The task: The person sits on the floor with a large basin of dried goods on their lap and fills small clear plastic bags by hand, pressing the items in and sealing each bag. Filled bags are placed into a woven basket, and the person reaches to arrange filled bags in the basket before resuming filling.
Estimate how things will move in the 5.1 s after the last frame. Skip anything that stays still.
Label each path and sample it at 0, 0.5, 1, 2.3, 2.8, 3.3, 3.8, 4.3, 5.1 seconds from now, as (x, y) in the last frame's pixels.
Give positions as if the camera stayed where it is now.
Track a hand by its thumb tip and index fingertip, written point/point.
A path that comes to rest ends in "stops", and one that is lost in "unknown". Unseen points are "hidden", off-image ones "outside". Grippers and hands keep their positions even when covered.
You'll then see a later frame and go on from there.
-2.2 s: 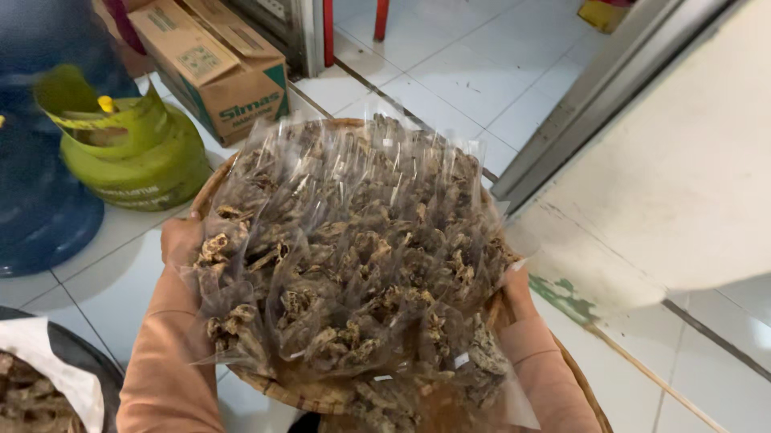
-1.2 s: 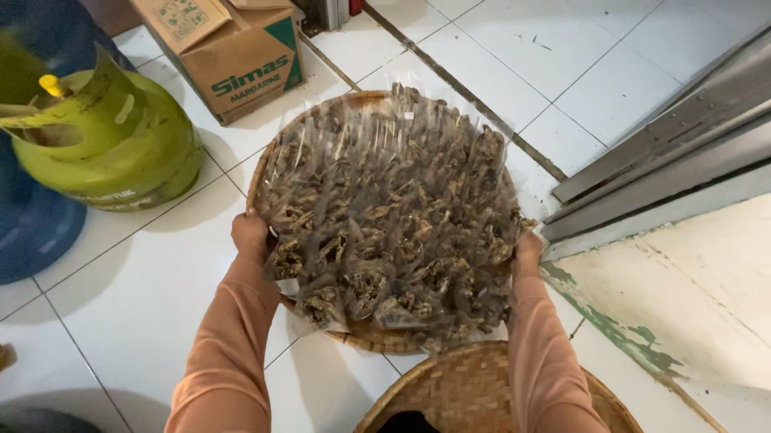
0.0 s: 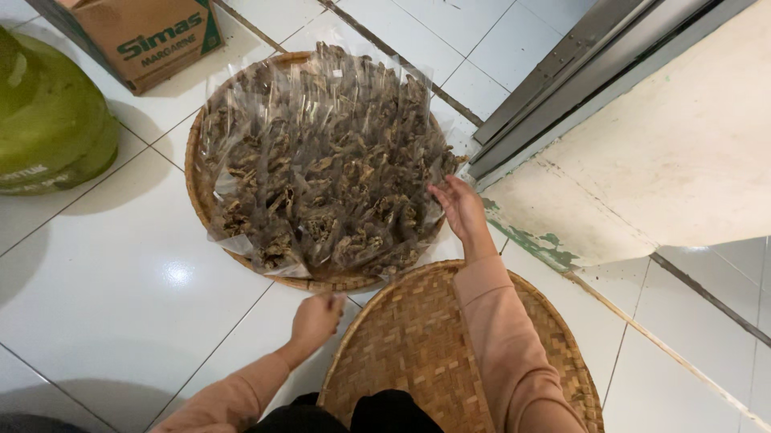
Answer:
woven tray of filled bags: (318, 168) (318, 168) (318, 168) (318, 168) (318, 168) (321, 169) (340, 130) (367, 82) (390, 44)
left hand: (342, 301)/(340, 295) (393, 230)/(388, 214) (401, 267)/(399, 240) (408, 222)/(415, 211) (370, 272)/(377, 263) (273, 274)/(263, 275) (278, 201)/(266, 211) (325, 172)/(327, 168) (311, 217)/(289, 201)
right hand: (452, 176)/(444, 168) (453, 209)/(457, 210) (450, 239)/(463, 207) (440, 216)/(454, 206) (396, 235)/(403, 219) (434, 252)/(466, 239) (423, 224)/(459, 207) (366, 208)/(366, 187) (373, 139)/(377, 133)

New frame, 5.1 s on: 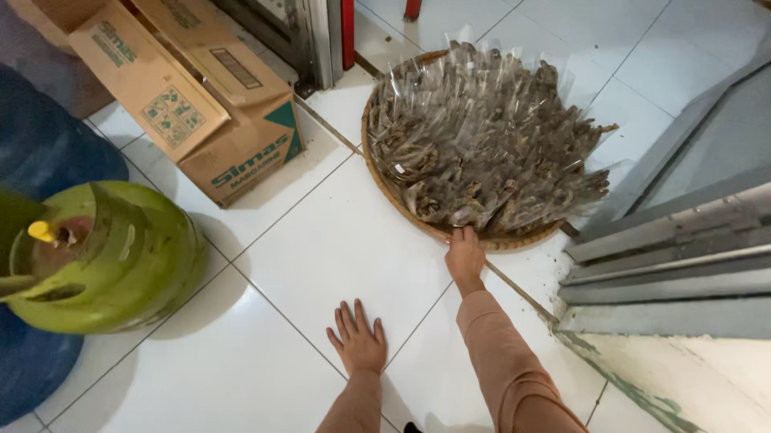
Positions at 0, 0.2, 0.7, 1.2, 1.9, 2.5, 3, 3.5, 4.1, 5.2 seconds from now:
woven tray of filled bags: (476, 147) (488, 121) (514, 67) stops
left hand: (378, 321)/(355, 301) (377, 330)/(355, 310) (375, 325)/(353, 308) (380, 336)/(360, 320) (384, 311)/(358, 288) (391, 419)/(358, 381) unknown
right hand: (448, 236)/(453, 230) (457, 210)/(464, 202) (481, 153)/(484, 146) (487, 155)/(488, 150) (502, 405)/(494, 392) outside outside outside outside outside

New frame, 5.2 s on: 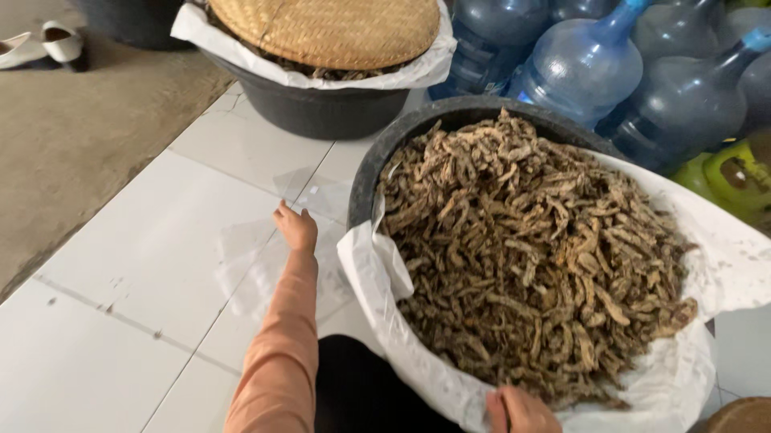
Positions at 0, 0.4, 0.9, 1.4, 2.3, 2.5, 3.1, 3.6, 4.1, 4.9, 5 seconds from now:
small clear plastic bag: hidden (297, 193) (252, 247) (286, 240) (630, 253) (639, 267) (579, 306) outside outside outside outside
left hand: (302, 199)/(275, 189) (312, 205)/(290, 205) (241, 262)/(233, 260) (265, 234)/(261, 219) (568, 325)/(567, 244) (570, 286)/(577, 272) (574, 294)/(568, 287) outside outside outside outside
right hand: (489, 381)/(497, 387) (492, 405)/(502, 413) (482, 399)/(496, 405) (501, 418)/(518, 400) (685, 270)/(654, 263) (664, 271)/(636, 268) (633, 286)/(648, 268) outside outside outside outside

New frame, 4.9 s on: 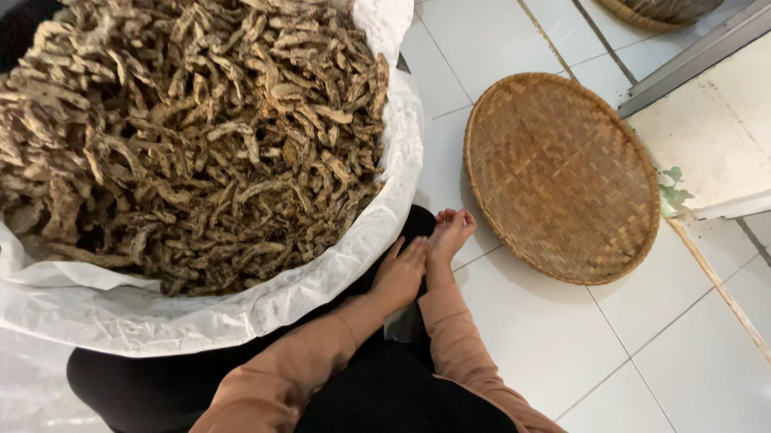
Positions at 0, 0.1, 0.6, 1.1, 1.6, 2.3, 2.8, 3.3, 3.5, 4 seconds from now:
small clear plastic bag: (410, 301) (400, 287) (408, 293) (414, 295) (427, 293) (143, 2) (317, 93) (174, 95) (210, 100) (186, 99)
left hand: (420, 259)/(424, 236) (409, 238)/(419, 214) (417, 235)/(413, 233) (415, 243)/(411, 233) (436, 256)/(426, 260) (246, 115)/(223, 64) (269, 156)/(254, 122) (161, 102)/(167, 68) (180, 104)/(173, 59) (139, 107)/(136, 84)
right hand: (469, 199)/(468, 198) (472, 199)/(471, 198) (462, 192)/(460, 192) (456, 192)/(456, 192) (476, 216)/(478, 211) (287, 132)/(271, 98) (308, 136)/(315, 67) (215, 149)/(157, 109) (199, 129)/(143, 86) (219, 146)/(155, 110)

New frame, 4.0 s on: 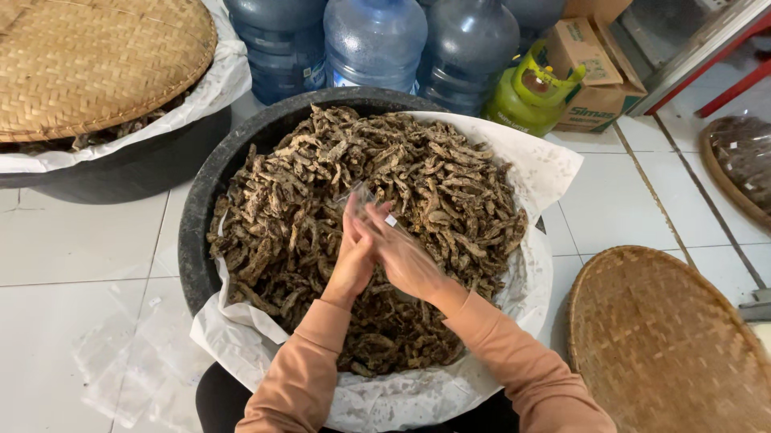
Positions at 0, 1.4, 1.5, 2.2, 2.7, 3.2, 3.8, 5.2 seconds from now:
handful of dried brown strips: hidden (445, 184) (466, 166) (410, 186) (360, 235) (354, 237) (361, 241) (349, 232)
handful of dried brown strips: hidden hidden hidden hidden hidden (436, 205) (462, 203) (393, 214)
left hand: (353, 225)/(341, 192) (322, 235)/(357, 226) (325, 236)/(359, 229) (336, 237)/(375, 233) (324, 235)/(357, 224) (320, 236)/(354, 223) (327, 238)/(363, 228) (313, 230)/(353, 222)
right hand: (380, 255)/(358, 226) (445, 193)/(450, 169) (453, 182)/(462, 156) (403, 202)/(407, 175) (422, 195)/(422, 170) (429, 231)/(435, 186) (464, 217)/(462, 187) (401, 235)/(414, 205)

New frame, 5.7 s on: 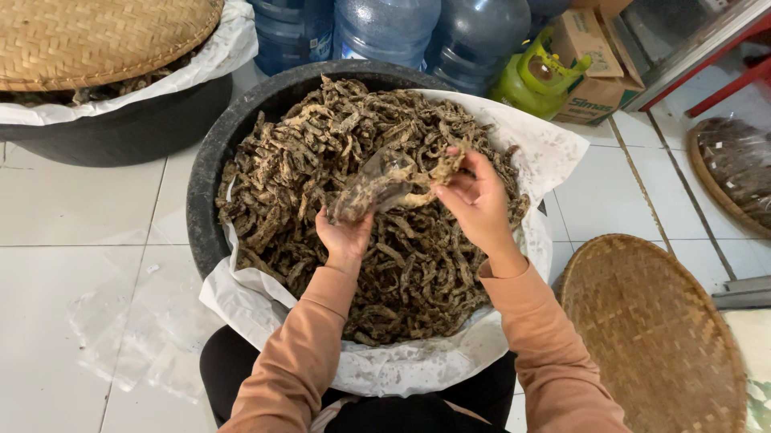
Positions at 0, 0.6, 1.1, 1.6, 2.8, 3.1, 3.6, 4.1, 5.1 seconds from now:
small clear plastic bag: (371, 186) (357, 182) (359, 184) (361, 184) (373, 196) (348, 190) (348, 199) (370, 202) (348, 191)
handful of dried brown strips: (407, 186) (381, 176) (383, 179) (384, 179) (380, 192) (353, 190) (351, 201) (375, 202) (350, 196)
left hand: (322, 206)/(348, 190) (308, 204)/(334, 188) (310, 205)/(335, 189) (312, 207)/(338, 192) (322, 185)/(345, 177) (317, 184)/(337, 179) (309, 192)/(327, 181) (340, 192)/(357, 186) (307, 192)/(325, 183)
right hand: (443, 190)/(455, 151) (445, 202)/(443, 187) (443, 200)/(440, 200) (447, 206)/(451, 182) (405, 218)/(409, 212) (409, 211)/(400, 194) (453, 226)/(453, 211) (404, 209)/(406, 202) (434, 198)/(439, 191)

